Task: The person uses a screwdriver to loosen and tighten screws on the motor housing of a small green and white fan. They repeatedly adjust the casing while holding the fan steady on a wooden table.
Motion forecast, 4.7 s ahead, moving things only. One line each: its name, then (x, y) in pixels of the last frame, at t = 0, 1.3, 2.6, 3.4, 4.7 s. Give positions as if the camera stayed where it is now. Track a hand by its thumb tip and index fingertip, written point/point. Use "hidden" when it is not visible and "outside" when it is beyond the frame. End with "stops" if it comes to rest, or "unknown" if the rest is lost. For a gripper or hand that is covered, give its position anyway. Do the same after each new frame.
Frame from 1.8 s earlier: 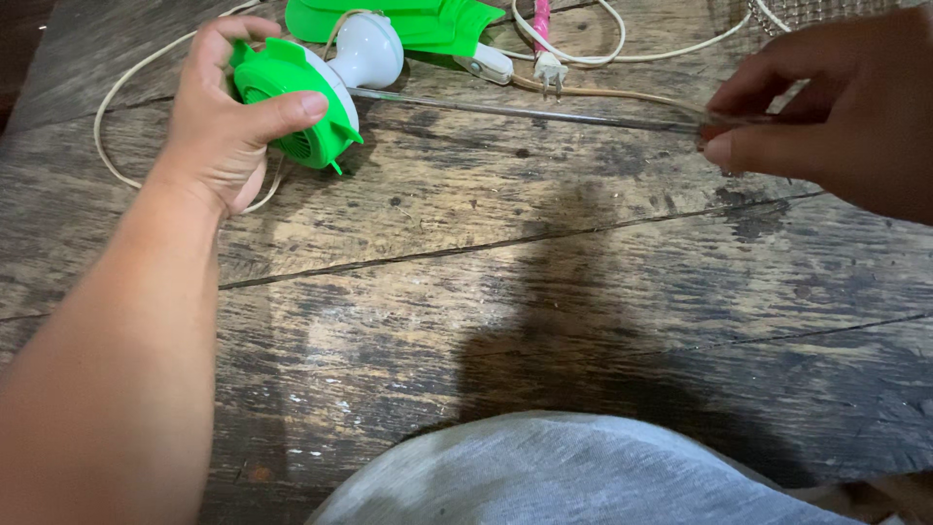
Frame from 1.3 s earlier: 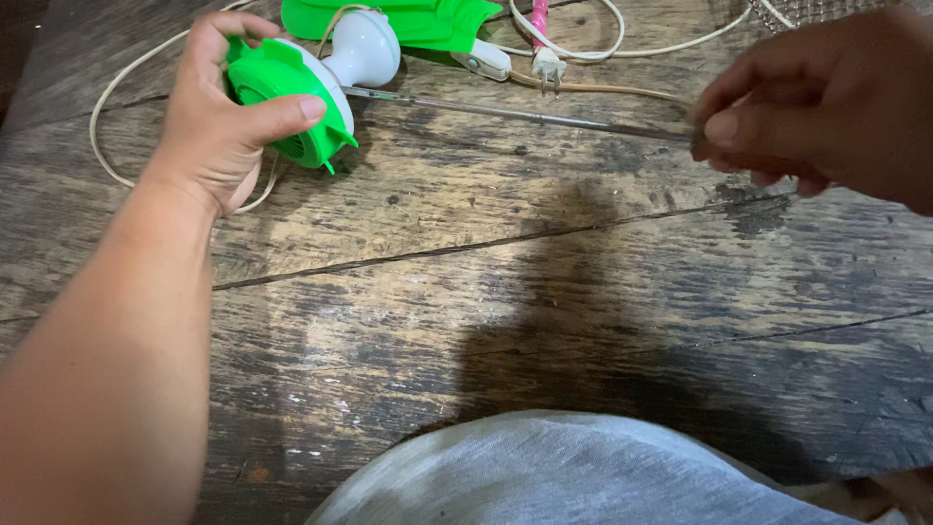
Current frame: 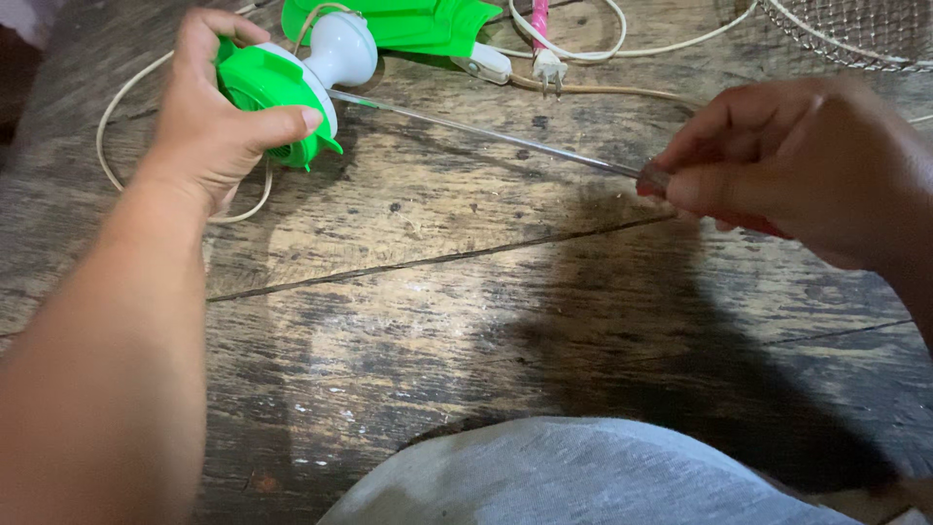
green and white fan motor housing: (294, 96) (289, 96) (279, 91) (261, 77) (257, 82)
long screwdriver with red handle: (583, 160) (575, 131) (569, 71) (530, 24) (522, 46)
left hand: (313, 122)/(258, 42) (305, 119)/(251, 38) (298, 107)/(239, 37) (277, 86)/(217, 28) (281, 94)/(219, 27)
right hand: (692, 186)/(685, 174) (675, 172)/(672, 126) (648, 76)/(659, 52) (597, 25)/outside (595, 48)/(594, 26)

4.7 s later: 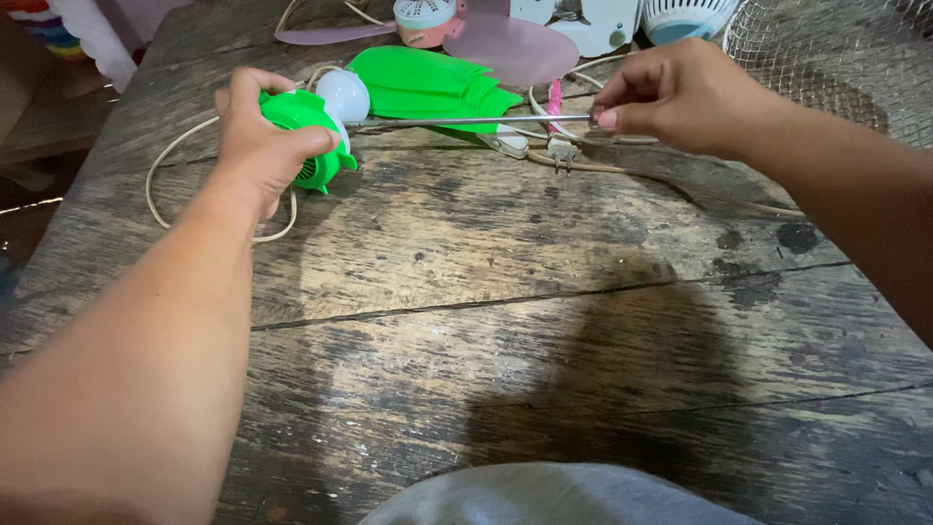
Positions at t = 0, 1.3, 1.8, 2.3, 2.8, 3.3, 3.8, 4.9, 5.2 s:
long screwdriver with red handle: (542, 118) (538, 172) (526, 184) (513, 196) (516, 189) (512, 197) (506, 208) stops
left hand: (332, 143)/(290, 87) (328, 152)/(293, 81) (322, 150)/(274, 59) (314, 155)/(269, 81) (312, 161)/(279, 79) (314, 157)/(278, 78) (312, 159)/(279, 82) (308, 157)/(277, 78) (313, 151)/(276, 76)
right hand: (604, 124)/(603, 106) (615, 198)/(614, 181) (592, 220)/(589, 199) (576, 221)/(582, 221) (584, 216)/(579, 191) (588, 252)/(581, 221) (580, 233)/(571, 232) (572, 219)/(564, 234) (568, 230)/(578, 233)

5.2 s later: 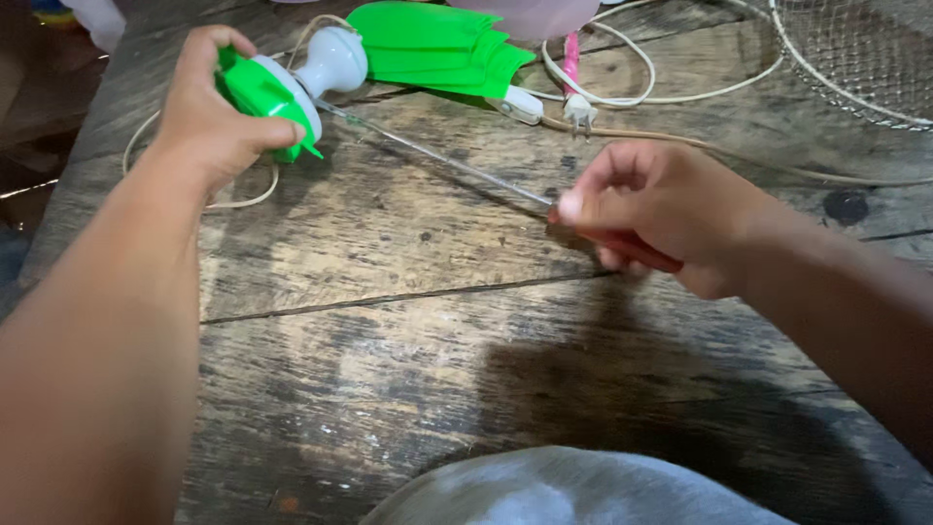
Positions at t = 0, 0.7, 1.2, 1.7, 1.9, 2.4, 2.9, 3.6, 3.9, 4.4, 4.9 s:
green and white fan motor housing: (284, 96) (284, 100) (280, 98) (282, 97) (284, 99) (277, 102) (275, 100) (283, 99) (278, 102) (283, 104) (330, 131)
long screwdriver with red handle: (503, 182) (505, 185) (507, 181) (502, 184) (504, 194) (499, 186) (493, 193) (496, 188) (496, 177) (506, 181) (680, 73)
left hand: (296, 133)/(249, 51) (290, 139)/(246, 55) (287, 137)/(244, 50) (292, 139)/(246, 55) (291, 141)/(247, 54) (287, 138)/(243, 52) (283, 138)/(239, 51) (300, 147)/(230, 39) (305, 145)/(232, 44) (306, 151)/(239, 53) (343, 185)/(302, 105)
right hand: (571, 209)/(583, 211) (571, 196)/(579, 200) (579, 211)/(578, 202) (584, 187)/(564, 215) (579, 231)/(563, 214) (574, 214)/(570, 203) (572, 210)/(572, 212) (573, 241)/(575, 213) (568, 220)/(572, 186) (579, 215)/(584, 219) (758, 109)/(762, 103)

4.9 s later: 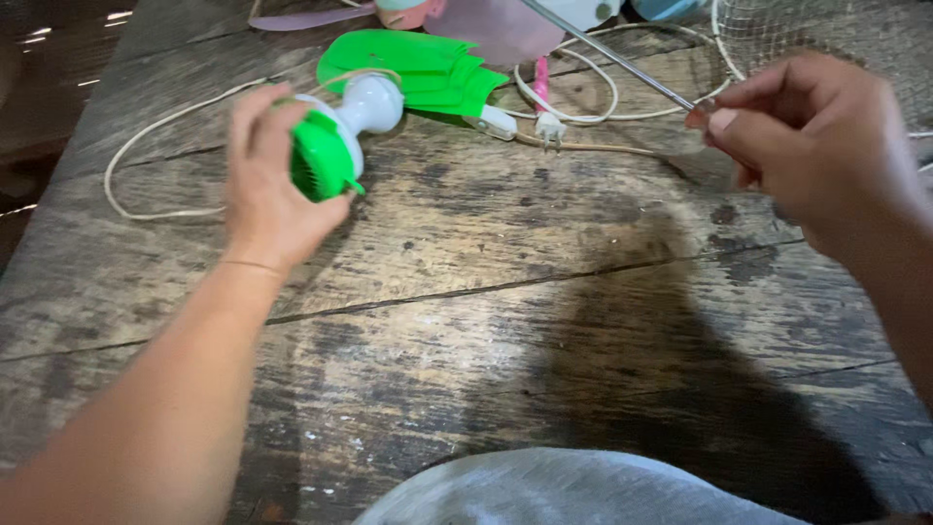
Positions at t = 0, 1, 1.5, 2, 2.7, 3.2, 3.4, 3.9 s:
green and white fan motor housing: (334, 139) (366, 156) (361, 169) (389, 179) stops
long screwdriver with red handle: (663, 90) (579, 109) (634, 148) stops
left hand: (343, 191)/(306, 113) (393, 207)/(328, 138) (399, 232)/(343, 162) (319, 115)/(319, 112) (345, 130)/(341, 134) (345, 78)/(333, 76) (405, 92)/(392, 82) (437, 121)/(431, 110)
right hand: (735, 124)/(738, 119) (553, 133)/(550, 106) (467, 157)/(437, 108) (470, 170)/(441, 129) (501, 169)/(484, 124) (490, 147)/(482, 123) (455, 109)/(448, 109) (455, 97)/(465, 103)

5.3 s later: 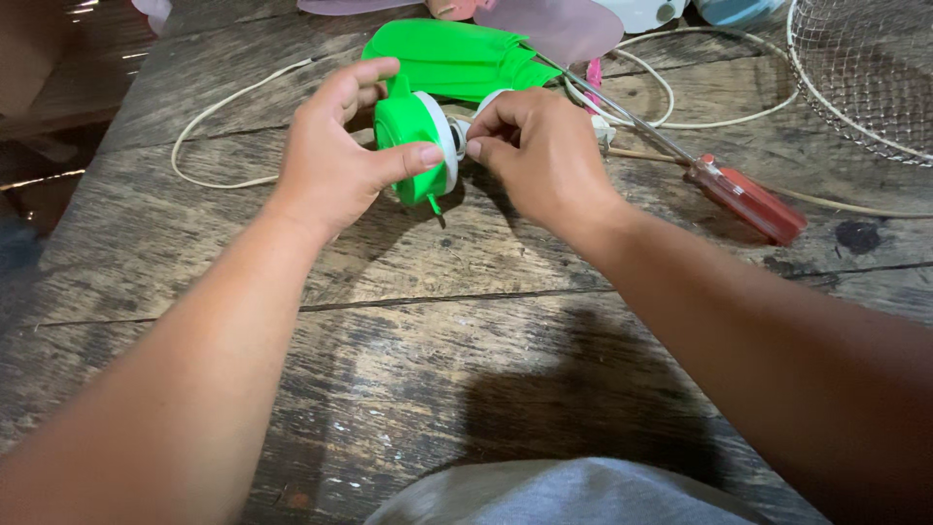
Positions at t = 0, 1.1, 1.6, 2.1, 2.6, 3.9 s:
green and white fan motor housing: (423, 146) (417, 148) (414, 146) (410, 136) (412, 136) (357, 109)
long screwdriver with red handle: (674, 150) (674, 150) (674, 150) (674, 150) (674, 150) (763, 141)
left hand: (435, 158)/(394, 65) (437, 150)/(392, 66) (434, 155)/(395, 68) (429, 136)/(382, 62) (422, 131)/(380, 65) (381, 139)/(288, 63)
right hand: (474, 147)/(477, 139) (466, 139)/(453, 121) (462, 125)/(462, 110) (458, 121)/(462, 105) (474, 112)/(482, 95) (793, 192)/(814, 178)

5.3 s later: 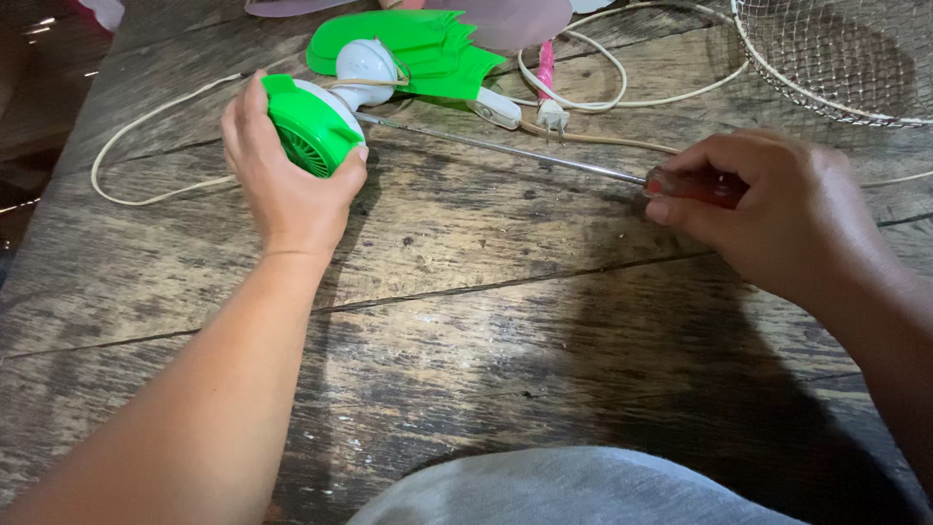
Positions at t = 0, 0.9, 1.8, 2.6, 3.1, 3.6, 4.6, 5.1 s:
green and white fan motor housing: (322, 120) (322, 119) (300, 115) (297, 124) (296, 125) stops
long screwdriver with red handle: (601, 171) (601, 173) (625, 174) stops
left hand: (360, 152)/(256, 73) (361, 151)/(258, 73) (325, 157)/(242, 83) (330, 165)/(238, 82) (327, 161)/(242, 89) (329, 164)/(239, 82) stops
right hand: (660, 214)/(678, 183) (662, 216)/(678, 183) (670, 187)/(694, 155) (354, 157)/(359, 150) (345, 118)/(341, 109) (338, 120)/(336, 113) (332, 107)/(321, 99) (327, 91)/(314, 83)

